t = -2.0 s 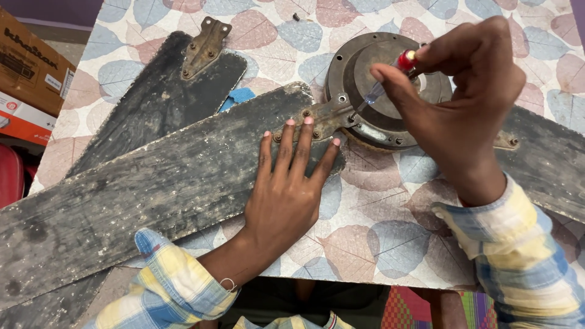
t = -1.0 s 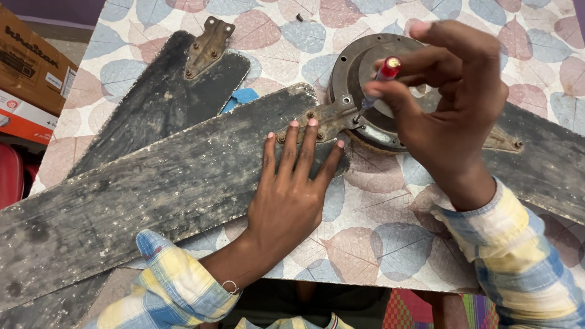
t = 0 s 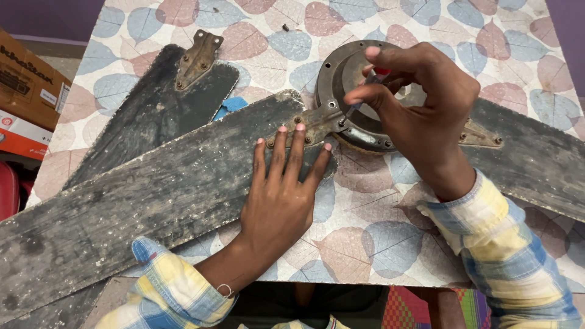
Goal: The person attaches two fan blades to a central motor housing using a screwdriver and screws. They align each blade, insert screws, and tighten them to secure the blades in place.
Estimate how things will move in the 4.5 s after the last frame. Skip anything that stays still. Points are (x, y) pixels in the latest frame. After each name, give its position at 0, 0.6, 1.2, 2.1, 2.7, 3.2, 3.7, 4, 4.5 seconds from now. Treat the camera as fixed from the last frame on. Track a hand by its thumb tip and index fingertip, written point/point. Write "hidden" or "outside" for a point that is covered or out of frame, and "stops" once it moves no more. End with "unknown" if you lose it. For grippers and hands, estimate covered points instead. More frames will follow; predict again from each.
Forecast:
clear screwdriver with red cap: (363, 95) (361, 96) (363, 98) (352, 92) (360, 93) (346, 91) (357, 97) (358, 94) (346, 97)
right hand: (347, 83)/(367, 48) (354, 81)/(393, 65) (358, 89)/(382, 69) (365, 71)/(367, 56) (352, 80)/(394, 53) (350, 85)/(342, 53) (356, 89)/(365, 52) (362, 87)/(375, 55) (359, 85)/(347, 66)

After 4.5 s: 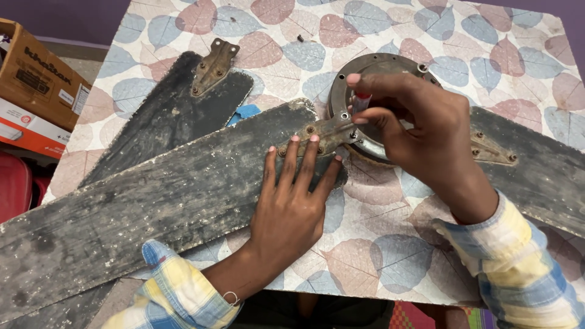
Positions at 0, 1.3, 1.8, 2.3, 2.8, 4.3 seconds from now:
clear screwdriver with red cap: (358, 110) (367, 101) (370, 102) (374, 101) (374, 105) (426, 93)
worn gray fan blade with bracket: (163, 207) (163, 207) (163, 207) (163, 207) (163, 207) (171, 218)
left hand: (317, 196)/(336, 158) (313, 198)/(335, 159) (310, 198)/(334, 159) (308, 196)/(332, 158) (307, 199)/(331, 158) (332, 209)/(328, 153)
right hand: (371, 99)/(360, 81) (367, 105)/(373, 71) (368, 99)/(382, 69) (381, 97)/(395, 68) (379, 102)/(396, 74) (409, 95)/(439, 57)

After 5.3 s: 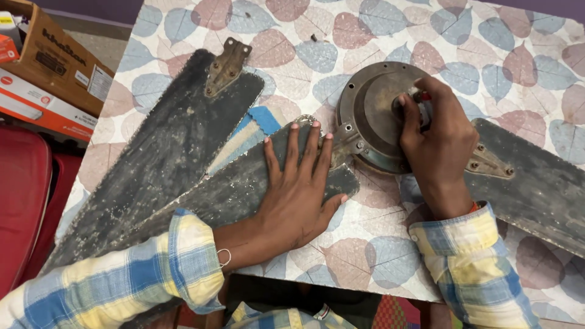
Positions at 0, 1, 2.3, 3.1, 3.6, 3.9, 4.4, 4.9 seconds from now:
clear screwdriver with red cap: (421, 98) (422, 99) (345, 36) (399, 58) (372, 119) (374, 110) (364, 104) (366, 104)
worn gray fan blade with bracket: (201, 219) (209, 206) (273, 192) (273, 192) (241, 210) (234, 187) (215, 199) (207, 207)
small metal screw: (314, 37) (314, 37) (326, 41) hidden hidden hidden hidden hidden
left hand: (344, 197)/(325, 137) (343, 198)/(329, 138) (328, 82)/(317, 50) (324, 106)/(327, 62) (338, 150)/(342, 93) (327, 194)/(335, 132) (299, 191)/(317, 146) (324, 189)/(320, 142)
right hand: (406, 95)/(420, 87) (407, 96)/(422, 89) (337, 45)/(328, 32) (365, 61)/(365, 52) (367, 112)/(354, 102) (365, 112)/(357, 107) (368, 105)/(356, 101) (346, 105)/(357, 93)

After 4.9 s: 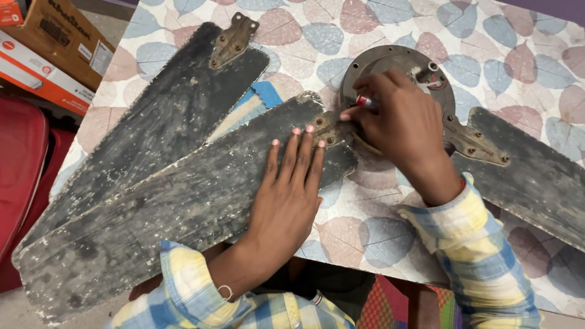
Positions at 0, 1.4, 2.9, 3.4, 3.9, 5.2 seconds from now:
clear screwdriver with red cap: (370, 104) (366, 60) (369, 63) (365, 68) (376, 59) (375, 60)
worn gray fan blade with bracket: (187, 206) (176, 205) stops
small metal screw: hidden (307, 83) (316, 91) (314, 89) (318, 90) (320, 95)
left hand: (318, 195)/(317, 143) (314, 185)/(319, 140) stops
right hand: (349, 104)/(362, 92) (365, 50)/(382, 19) (371, 53)/(401, 29) (367, 48)/(410, 28) (394, 28)/(412, 22) (393, 27)/(417, 33)

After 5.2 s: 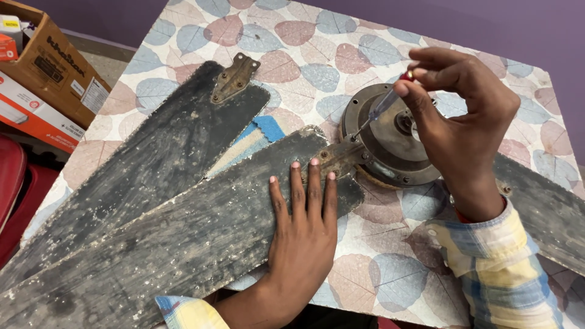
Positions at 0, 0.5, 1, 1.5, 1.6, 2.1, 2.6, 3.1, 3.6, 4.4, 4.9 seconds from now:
right hand: (400, 78)/(421, 85) (397, 81)/(417, 81) (389, 83)/(404, 72) (391, 83)/(412, 77) (388, 83)/(412, 76) (393, 80)/(414, 82) (388, 83)/(423, 89) (393, 82)/(426, 90) (383, 87)/(422, 93) (395, 84)/(419, 96) (402, 91)/(422, 92)

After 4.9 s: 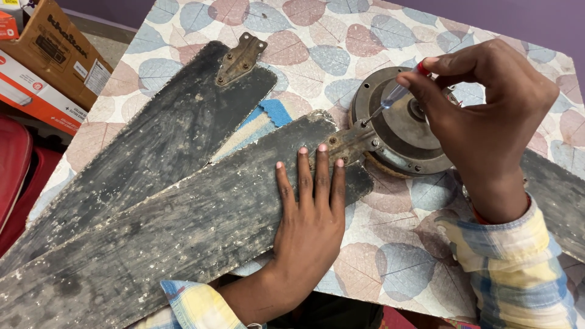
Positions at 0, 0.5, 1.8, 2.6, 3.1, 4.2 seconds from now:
right hand: (417, 78)/(439, 79) (425, 63)/(435, 67) (412, 68)/(429, 68) (394, 76)/(407, 62) (419, 71)/(436, 74) (409, 84)/(392, 65)

